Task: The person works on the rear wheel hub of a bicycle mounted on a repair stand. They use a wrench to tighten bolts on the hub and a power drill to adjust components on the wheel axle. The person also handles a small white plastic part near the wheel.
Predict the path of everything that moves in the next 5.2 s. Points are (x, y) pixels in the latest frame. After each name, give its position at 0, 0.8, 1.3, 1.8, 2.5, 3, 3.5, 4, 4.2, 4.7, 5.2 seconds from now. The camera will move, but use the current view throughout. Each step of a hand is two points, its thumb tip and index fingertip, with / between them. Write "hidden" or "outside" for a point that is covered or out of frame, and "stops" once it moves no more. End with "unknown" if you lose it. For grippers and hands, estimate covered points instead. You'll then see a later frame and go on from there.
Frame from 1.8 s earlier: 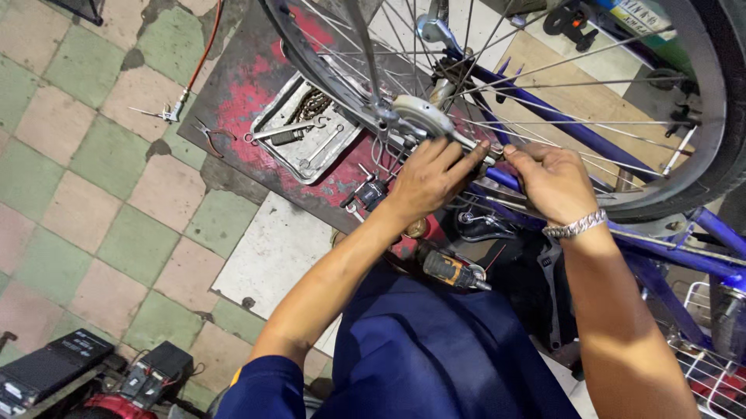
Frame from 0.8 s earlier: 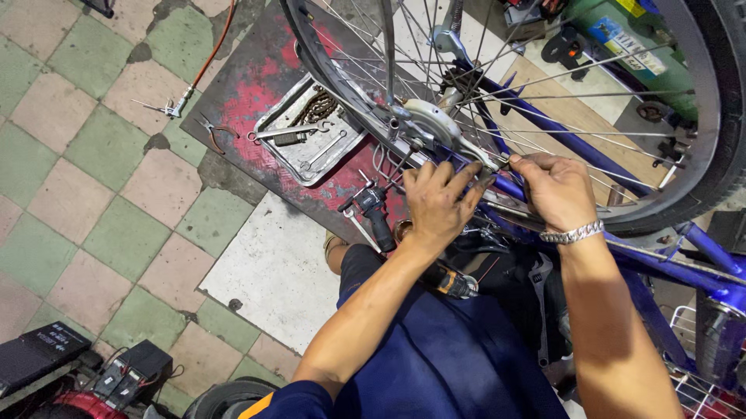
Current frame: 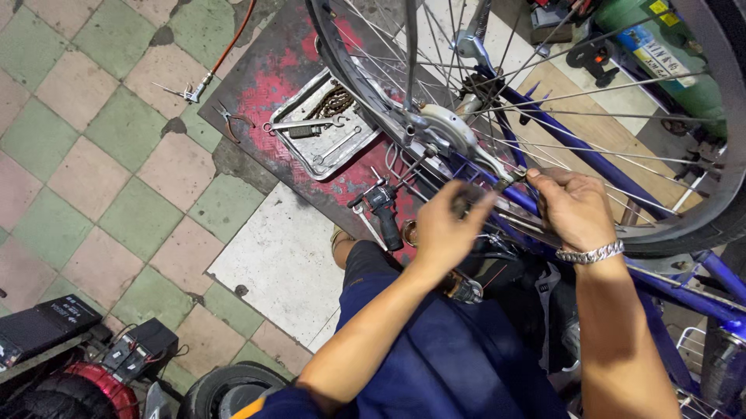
left hand: (487, 201)/(474, 200) (522, 225)/(515, 207) (540, 216)/(538, 197) (523, 213)/(519, 193) (493, 199)/(493, 185) (493, 197)/(493, 184) (493, 192)/(488, 181) (490, 192)/(485, 182) (491, 191)/(485, 181) (490, 184)/(484, 158) (508, 183)/(515, 156)
right hand: (533, 172)/(532, 194) (528, 168)/(525, 185) (530, 175)/(527, 179) (529, 169)/(526, 184) (532, 178)/(522, 188) (537, 178)/(524, 189) (537, 185)/(518, 185) (522, 181)/(507, 186) (519, 181)/(506, 187) (512, 175)/(498, 181) (508, 196)/(539, 160)

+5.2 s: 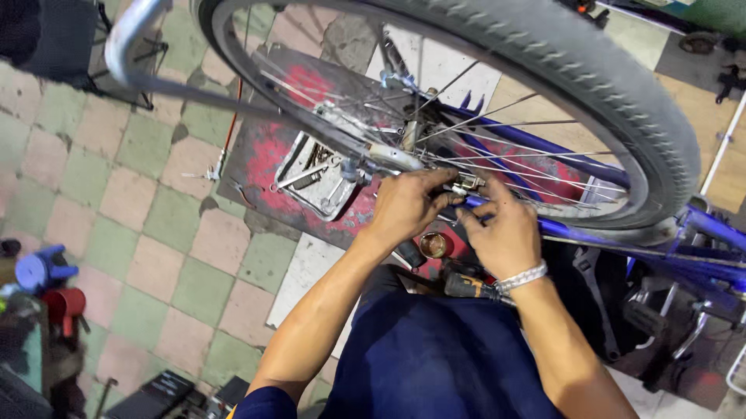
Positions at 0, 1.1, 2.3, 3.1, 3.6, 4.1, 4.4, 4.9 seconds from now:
left hand: (455, 198)/(455, 171) (456, 199)/(461, 187) (364, 245)/(372, 244) (439, 217)/(453, 205) (447, 214)/(457, 206) (437, 222)/(436, 222) (448, 215)/(460, 195) (451, 212)/(453, 202)
right hand: (459, 210)/(477, 169) (460, 208)/(485, 183) (469, 211)/(496, 207) (462, 222)/(485, 225) (459, 219)/(483, 214) (463, 228)/(473, 224) (470, 230)/(481, 214) (463, 221)/(477, 209)

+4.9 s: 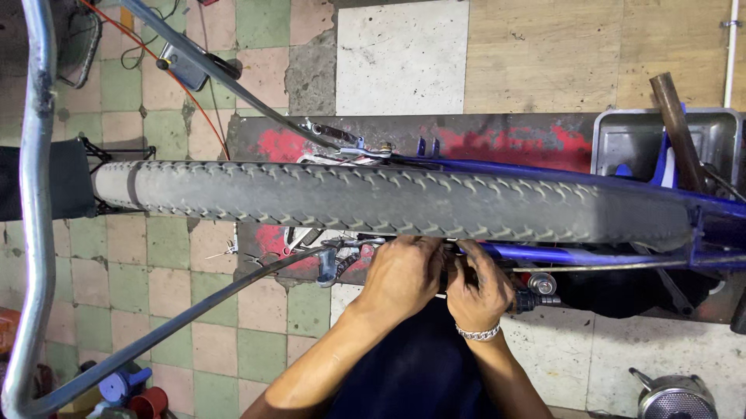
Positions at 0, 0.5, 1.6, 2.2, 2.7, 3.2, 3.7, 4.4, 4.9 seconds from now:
grey, black and red cordless drill: (416, 245) (416, 245) (416, 245) (416, 245) (416, 245) (399, 252) (400, 299) (450, 385) (454, 391)
left hand: (438, 257)/(437, 244) (426, 263)/(432, 250) (445, 257)/(450, 244) (451, 260)/(449, 238) (460, 267)/(461, 246) (452, 270)/(452, 249) (455, 261)/(456, 240) stops
right hand: (458, 253)/(466, 240) (462, 257)/(469, 249) (452, 255)/(462, 248) (458, 254)/(468, 245) (420, 342)/(426, 336) (407, 258)/(418, 239) (396, 318)/(403, 302) (433, 380)/(445, 374) (435, 383)/(450, 375)

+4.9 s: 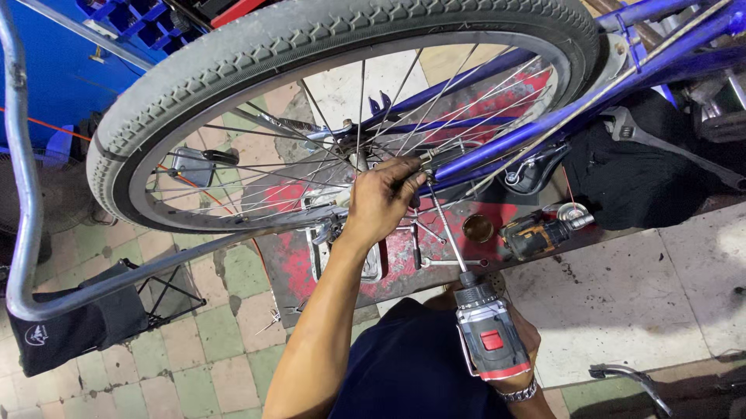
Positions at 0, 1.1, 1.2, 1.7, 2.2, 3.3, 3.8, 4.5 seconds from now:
grey, black and red cordless drill: (488, 329) (471, 330) (470, 331) (472, 330) (471, 331) stops
left hand: (423, 178)/(418, 162) (421, 177)/(419, 162) (422, 177)/(418, 162) (423, 178)/(419, 162) (423, 181)/(422, 165) (431, 160)/(423, 156) stops
right hand: (467, 330)/(479, 315) (462, 326)/(488, 291) (462, 326)/(487, 292) (460, 321)/(485, 292) (459, 320)/(482, 293) (457, 322)/(478, 293) (458, 322)/(477, 298) (471, 314)/(487, 292)

